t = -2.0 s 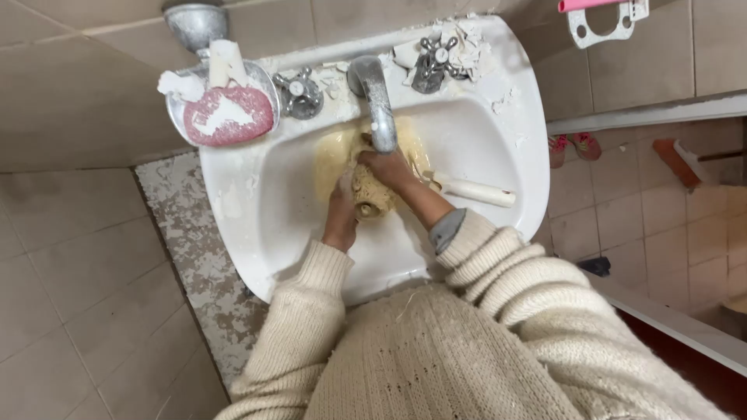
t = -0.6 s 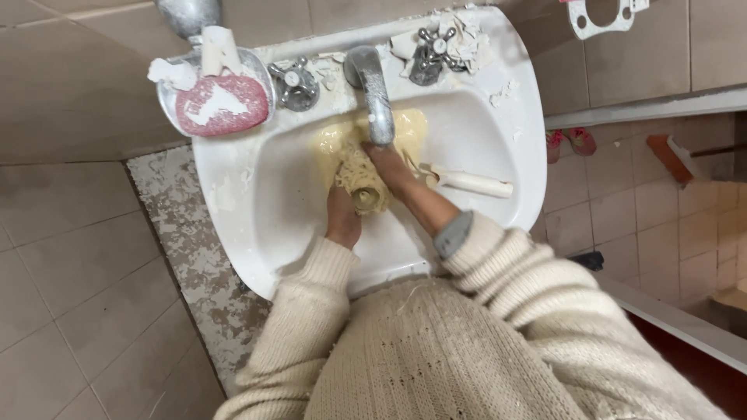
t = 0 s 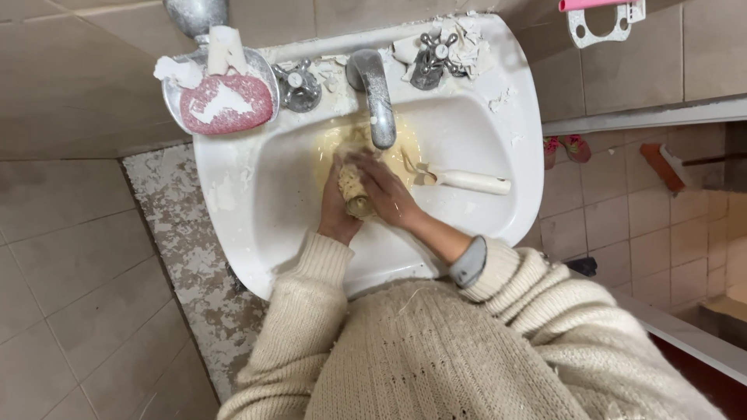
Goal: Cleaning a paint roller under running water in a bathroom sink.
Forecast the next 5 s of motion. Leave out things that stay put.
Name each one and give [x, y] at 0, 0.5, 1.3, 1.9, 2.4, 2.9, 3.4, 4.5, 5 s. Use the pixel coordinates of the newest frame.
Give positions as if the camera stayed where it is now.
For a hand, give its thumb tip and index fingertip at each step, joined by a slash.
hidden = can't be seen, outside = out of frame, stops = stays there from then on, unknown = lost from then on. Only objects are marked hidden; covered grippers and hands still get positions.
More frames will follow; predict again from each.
shaggy cream paint roller with white handle: [357, 177] [389, 183] [452, 209] [467, 217] [459, 198] [452, 202] [467, 179] [450, 192] [451, 180]
left hand: [335, 158]/[361, 151] [367, 196]/[383, 185] [494, 200]/[457, 129] [507, 223]/[471, 147] [479, 217]/[456, 169] [462, 209]/[435, 158] [477, 210]/[455, 153] [446, 221]/[441, 194] [446, 221]/[415, 169]
right hand: [364, 178]/[353, 159] [436, 211]/[443, 172] [499, 220]/[503, 196] [507, 226]/[511, 205] [502, 222]/[506, 199] [495, 202]/[482, 191] [478, 194]/[472, 155] [477, 174]/[472, 162] [469, 192]/[466, 151]

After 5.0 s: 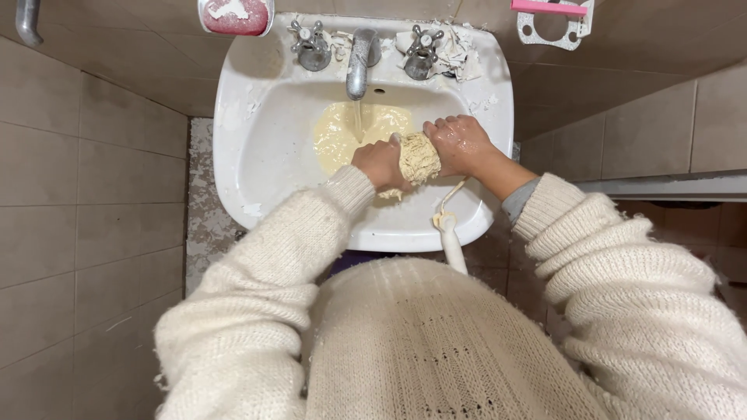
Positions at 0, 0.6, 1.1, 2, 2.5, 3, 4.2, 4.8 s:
left hand: [406, 195]/[390, 146] [382, 170]/[400, 137] [423, 193]/[413, 134] [400, 194]/[393, 148] [380, 143]/[387, 152] [379, 150]/[371, 151] [382, 144]/[395, 149] [392, 147]/[389, 149]
right hand: [434, 175]/[435, 134] [439, 165]/[441, 133] [428, 159]/[421, 132] [434, 155]/[431, 132] [438, 148]/[434, 130] [446, 149]/[440, 136] [414, 165]/[398, 146] [411, 177]/[403, 140]

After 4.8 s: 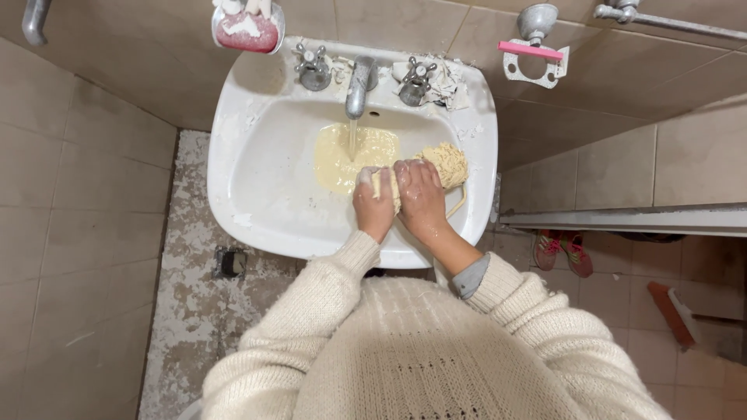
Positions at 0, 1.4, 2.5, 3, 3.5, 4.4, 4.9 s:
shaggy cream paint roller with white handle: [416, 178] [431, 184] [417, 185] [415, 182] [401, 189] [368, 174] [360, 172]
chrome cross tap handle: [419, 71] [419, 71] [419, 71] [419, 71] [419, 71] [395, 40] [406, 35]
left hand: [385, 170]/[381, 172] [426, 176]/[420, 169] [406, 206]/[394, 185] [402, 206]/[389, 184] [382, 207]/[370, 194] [344, 188]/[337, 173] [340, 186]/[338, 170]
right hand: [402, 200]/[396, 165] [455, 166]/[453, 156] [415, 161]/[414, 172] [418, 158]/[411, 160] [416, 152]/[416, 150] [382, 48]/[398, 27] [325, 46]/[328, 39]

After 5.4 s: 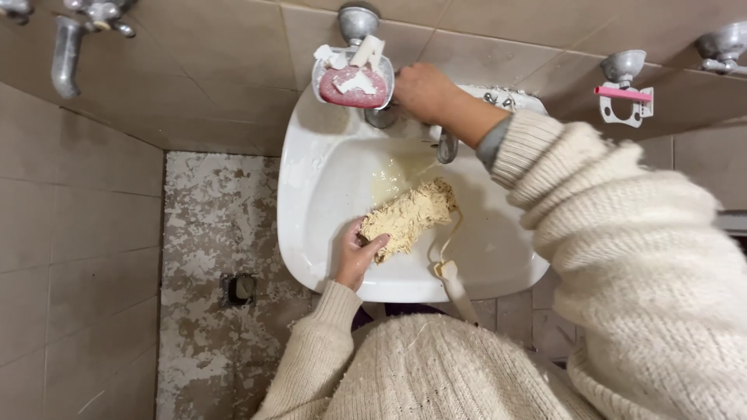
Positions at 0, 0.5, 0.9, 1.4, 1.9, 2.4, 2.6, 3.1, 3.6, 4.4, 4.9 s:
shaggy cream paint roller with white handle: [409, 217] [411, 217] [419, 224] [419, 222] [418, 218] [423, 217] [424, 219] [410, 223] [398, 219] [411, 232] [414, 224]
chrome cross tap handle: [498, 102] [489, 114] [482, 123] [487, 120] [495, 131] [501, 147] stops
chrome cross tap handle: [391, 98] [399, 133] stops
left hand: [387, 237]/[378, 217] [389, 236]/[381, 216] [397, 238]/[387, 217] [395, 235]/[387, 215] [393, 230]/[382, 210] [391, 219]/[388, 207] [394, 225]/[390, 209] [389, 229]/[381, 210] [382, 242]/[376, 212] [395, 248]/[389, 217] [382, 234]/[381, 210]
right hand: [400, 107]/[403, 100] [434, 68]/[444, 73] [460, 125]/[483, 136] [480, 151]/[473, 145] [477, 139]/[488, 127] [420, 208]/[427, 197] [406, 206]/[403, 203] [411, 193]/[417, 202] [399, 199]/[404, 201] [402, 213]/[401, 214] [397, 215]/[390, 210]

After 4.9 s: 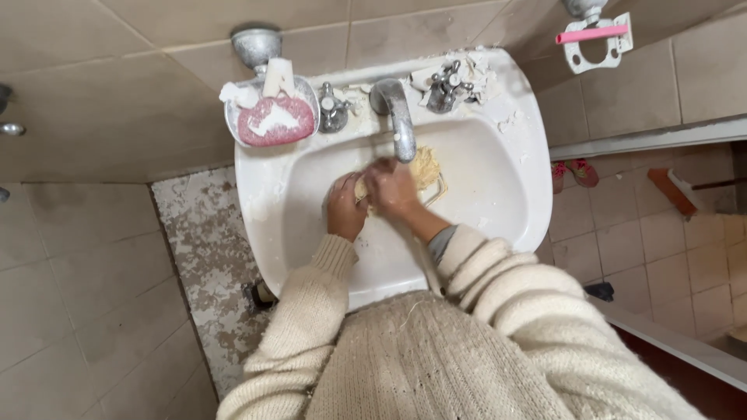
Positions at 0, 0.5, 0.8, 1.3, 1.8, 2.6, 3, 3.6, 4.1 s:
shaggy cream paint roller with white handle: [394, 181] [386, 188] [387, 188] [387, 189] [391, 189] [378, 174] [380, 179] [382, 175] [373, 174]
left hand: [366, 198]/[359, 173] [367, 207]/[354, 165] [360, 193]/[351, 167] [396, 197]/[395, 180] [398, 189]/[393, 164] [351, 164]/[349, 162] [376, 211]/[363, 154] [375, 189]/[368, 146] [356, 169]/[355, 154]
right hand: [374, 177]/[366, 172] [384, 168]/[392, 161] [387, 170]/[398, 171] [405, 166]/[405, 160] [397, 165]/[402, 160] [383, 210]/[365, 160] [377, 197]/[376, 177] [396, 164]/[395, 156] [371, 164]/[374, 150]

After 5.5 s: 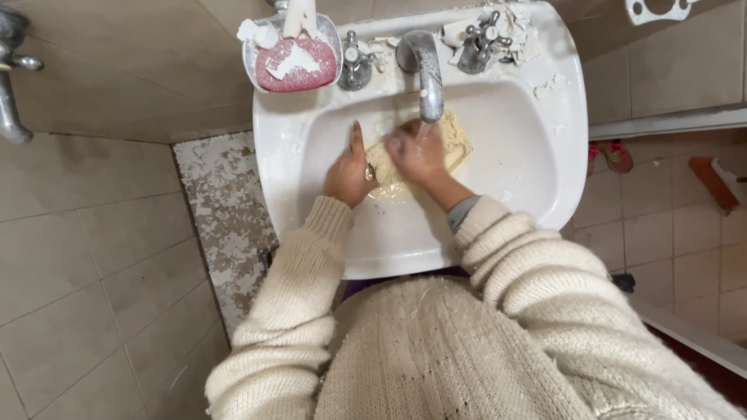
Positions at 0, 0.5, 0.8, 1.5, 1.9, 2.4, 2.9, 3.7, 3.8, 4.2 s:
shaggy cream paint roller with white handle: [413, 152] [417, 154] [413, 159] [419, 159] [412, 163] [418, 168] [415, 162] [404, 154] [409, 152] [403, 159]
left hand: [379, 184]/[350, 121] [372, 181]/[371, 131] [383, 198]/[377, 135] [381, 187]/[374, 137] [406, 184]/[389, 135] [402, 190]/[397, 153] [419, 192]/[392, 141] [381, 183]/[370, 147] [383, 182]/[373, 151] [386, 193]/[374, 152]
right hand: [387, 141]/[392, 140] [390, 138]/[401, 131] [404, 130]/[413, 140] [403, 145]/[410, 138] [416, 139]/[421, 136] [421, 139]/[425, 144] [422, 164]/[421, 149] [393, 130]/[398, 129] [387, 144]/[391, 139] [397, 141]/[407, 137]

